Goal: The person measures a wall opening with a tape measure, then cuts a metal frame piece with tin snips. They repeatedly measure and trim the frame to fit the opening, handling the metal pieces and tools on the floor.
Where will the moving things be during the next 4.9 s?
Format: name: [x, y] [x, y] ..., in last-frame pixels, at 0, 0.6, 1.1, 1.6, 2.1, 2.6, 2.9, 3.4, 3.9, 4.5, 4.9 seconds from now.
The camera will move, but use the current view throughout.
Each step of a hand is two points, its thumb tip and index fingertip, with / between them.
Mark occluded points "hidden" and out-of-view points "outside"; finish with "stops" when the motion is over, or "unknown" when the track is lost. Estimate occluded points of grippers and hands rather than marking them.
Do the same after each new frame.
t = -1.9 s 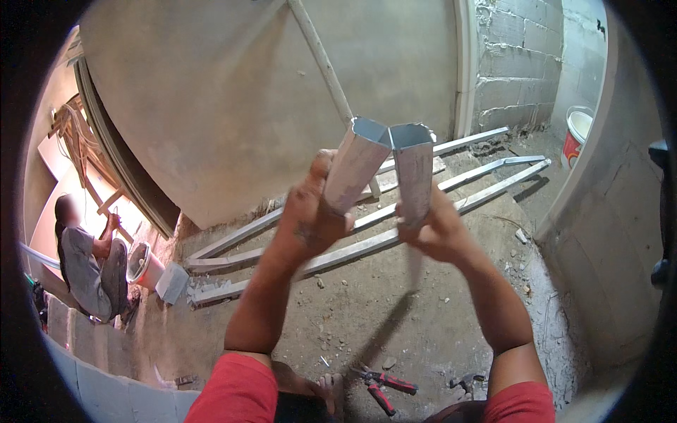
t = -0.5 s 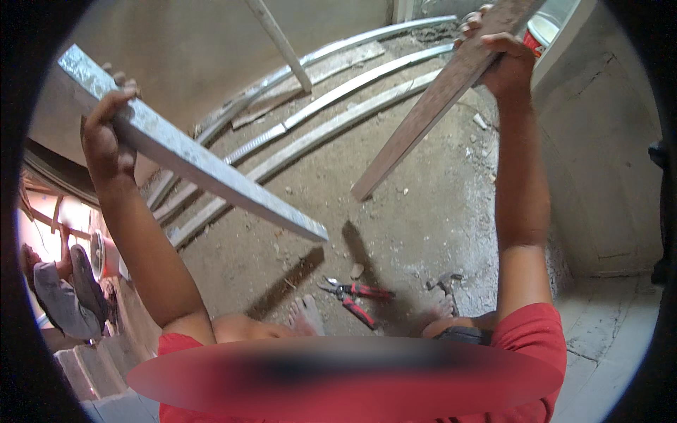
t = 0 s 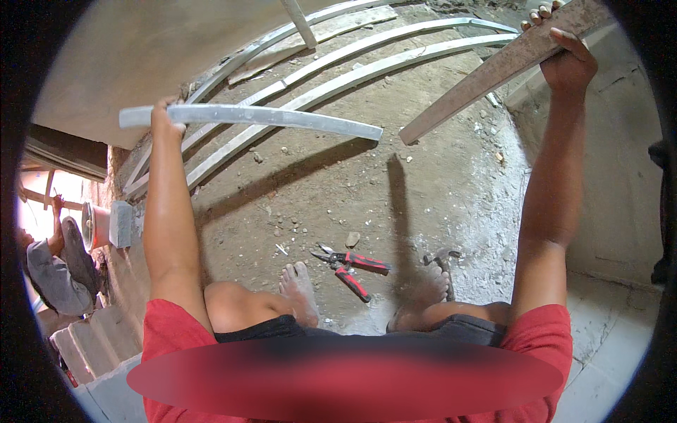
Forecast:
short square metal tube: [254, 115] [280, 163] [286, 167] [265, 135] [272, 77] [291, 64] [287, 86] [283, 107] [284, 21] hidden hidden
short square metal tube: [497, 72] [470, 72] [469, 70] [513, 91] [503, 71] [549, 98] [550, 108] [546, 118] [557, 115] [576, 101] [576, 101]
left hand: [169, 96]/[171, 97] [211, 176]/[215, 183] [210, 186]/[211, 191] [191, 145]/[195, 126] [194, 63]/[199, 35] [211, 26]/[223, 3] [207, 34]/[211, 34] [202, 74]/[201, 72] [249, 1]/outside unknown
right hand: [554, 25]/[544, 27] [576, 74]/[564, 64] [564, 70]/[556, 70] [540, 48]/[540, 36] [511, 49]/[517, 52] [573, 73]/[575, 77] [567, 91]/[574, 106] [547, 101]/[552, 113] [540, 113]/[557, 142] [636, 320]/[614, 303] unknown

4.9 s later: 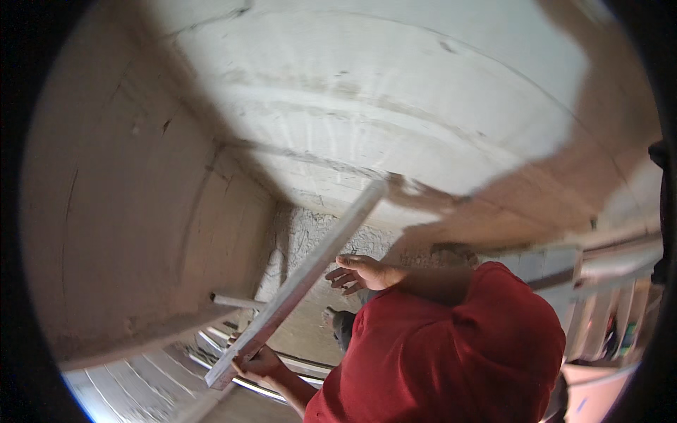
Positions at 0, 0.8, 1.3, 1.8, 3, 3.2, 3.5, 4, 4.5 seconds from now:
short square metal tube: [299, 282] [467, 244] [505, 221] [511, 220] [506, 219] [507, 216] [508, 215] [509, 222] [520, 224]
left hand: [231, 356]/[228, 341] [378, 231]/[378, 227] [449, 204]/[444, 206] [467, 201]/[457, 203] [475, 199]/[465, 208] [479, 198]/[464, 206] [480, 196]/[466, 207] [460, 204]/[453, 202] [465, 194]/[457, 198]
right hand: [337, 258]/[327, 270] [499, 244]/[494, 242] [531, 230]/[526, 228] [537, 233]/[532, 231] [543, 228]/[539, 225] [545, 226]/[541, 225] [547, 225]/[541, 223] [538, 229]/[531, 227] [538, 228]/[533, 227]

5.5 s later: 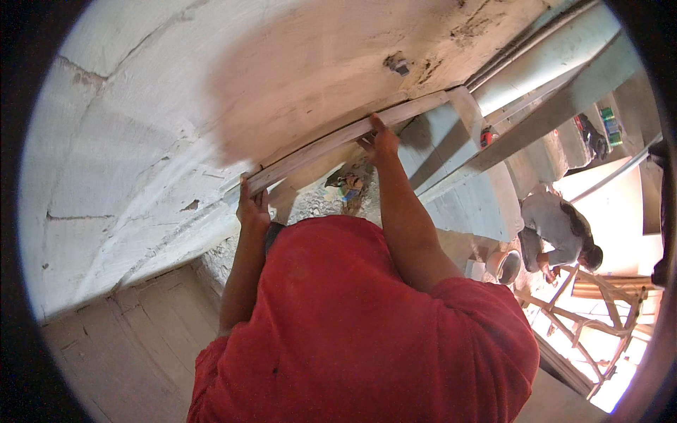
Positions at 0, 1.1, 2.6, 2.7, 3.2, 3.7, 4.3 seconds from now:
right hand: [374, 115]/[372, 117] [379, 117]/[373, 119] [383, 120]/[381, 121] [382, 120]/[381, 120] [385, 121]/[382, 120] [367, 127]/[363, 126] [358, 127]/[359, 126]

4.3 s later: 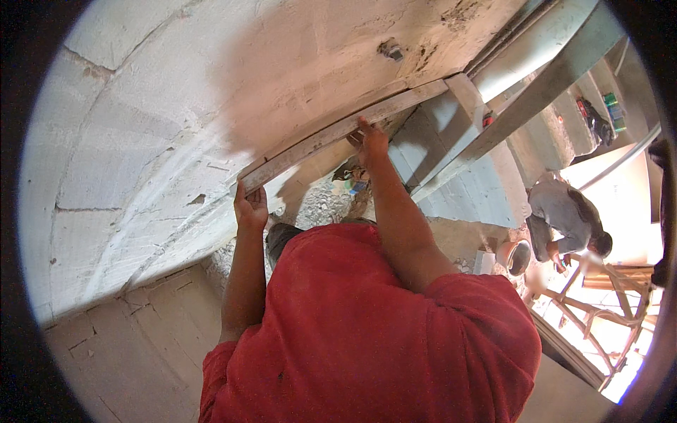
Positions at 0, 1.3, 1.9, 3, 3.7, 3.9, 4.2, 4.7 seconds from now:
short square metal tube: [341, 128] [331, 134] [334, 132] [331, 132] stops
left hand: [238, 181]/[244, 177] [254, 179]/[239, 186] [255, 183]/[235, 183] [265, 177]/[270, 179] [270, 170]/[275, 174] [268, 168]/[276, 172] [273, 166]/[283, 167] [273, 158]/[287, 154]
right hand: [360, 118]/[361, 117] [372, 113]/[369, 113] [373, 115]/[369, 115] [378, 108]/[374, 110] [378, 105]/[374, 106] [377, 104]/[374, 105] [373, 110]/[373, 105] [371, 107]/[367, 109]

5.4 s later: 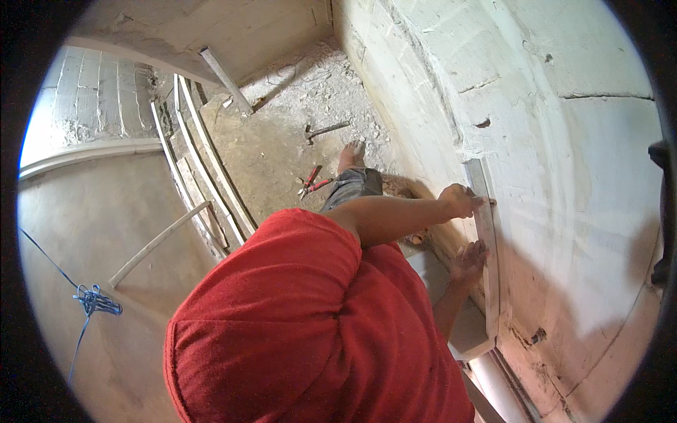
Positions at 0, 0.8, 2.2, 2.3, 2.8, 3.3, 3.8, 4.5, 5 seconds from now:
left hand: [485, 197]/[472, 208] [275, 179]/[267, 179] [464, 172]/[483, 146] [467, 161]/[474, 132] [458, 156]/[463, 153] [449, 164]/[456, 159] [461, 163]/[456, 167] [248, 181]/[240, 184] [475, 205]/[465, 203]
right hand: [488, 253]/[482, 243] [475, 245]/[470, 241] [487, 238]/[478, 231] [483, 233]/[478, 228] [479, 231]/[472, 223] [467, 220]/[464, 210] [475, 227]/[467, 220] [477, 223]/[466, 218] [482, 224]/[473, 218]

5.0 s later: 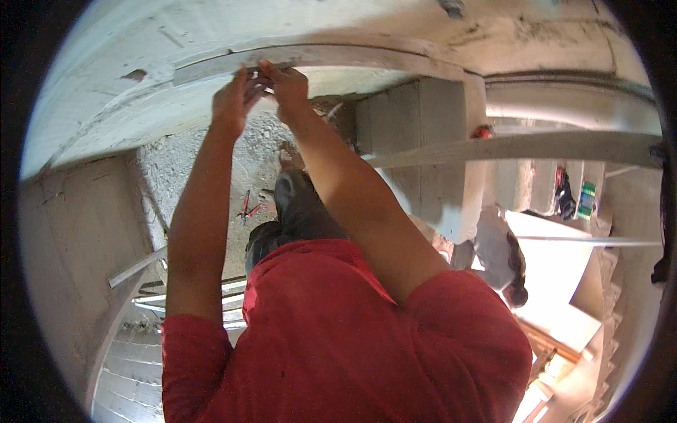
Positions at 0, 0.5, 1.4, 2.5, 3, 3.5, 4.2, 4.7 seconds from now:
short square metal tube: [323, 55] [325, 56] [321, 58] [317, 57] [317, 61] [308, 59] [286, 24] [242, 56]
red and black tape measure: [482, 132] [482, 132] [311, 143] [358, 231] [328, 226] [319, 102] [349, 81] [344, 79]
left hand: [240, 68]/[250, 75] [237, 66]/[242, 72] [250, 67]/[260, 75] [255, 63]/[267, 79] [260, 74]/[265, 82] [261, 78]/[261, 86] [182, 99]/[171, 96] [185, 94]/[180, 72]
right hand: [266, 61]/[264, 69] [489, 158]/[494, 157] [300, 157]/[318, 124] [348, 226]/[350, 222] [330, 205]/[324, 211] [332, 81]/[322, 87] [365, 64]/[358, 51] [359, 60]/[354, 50]

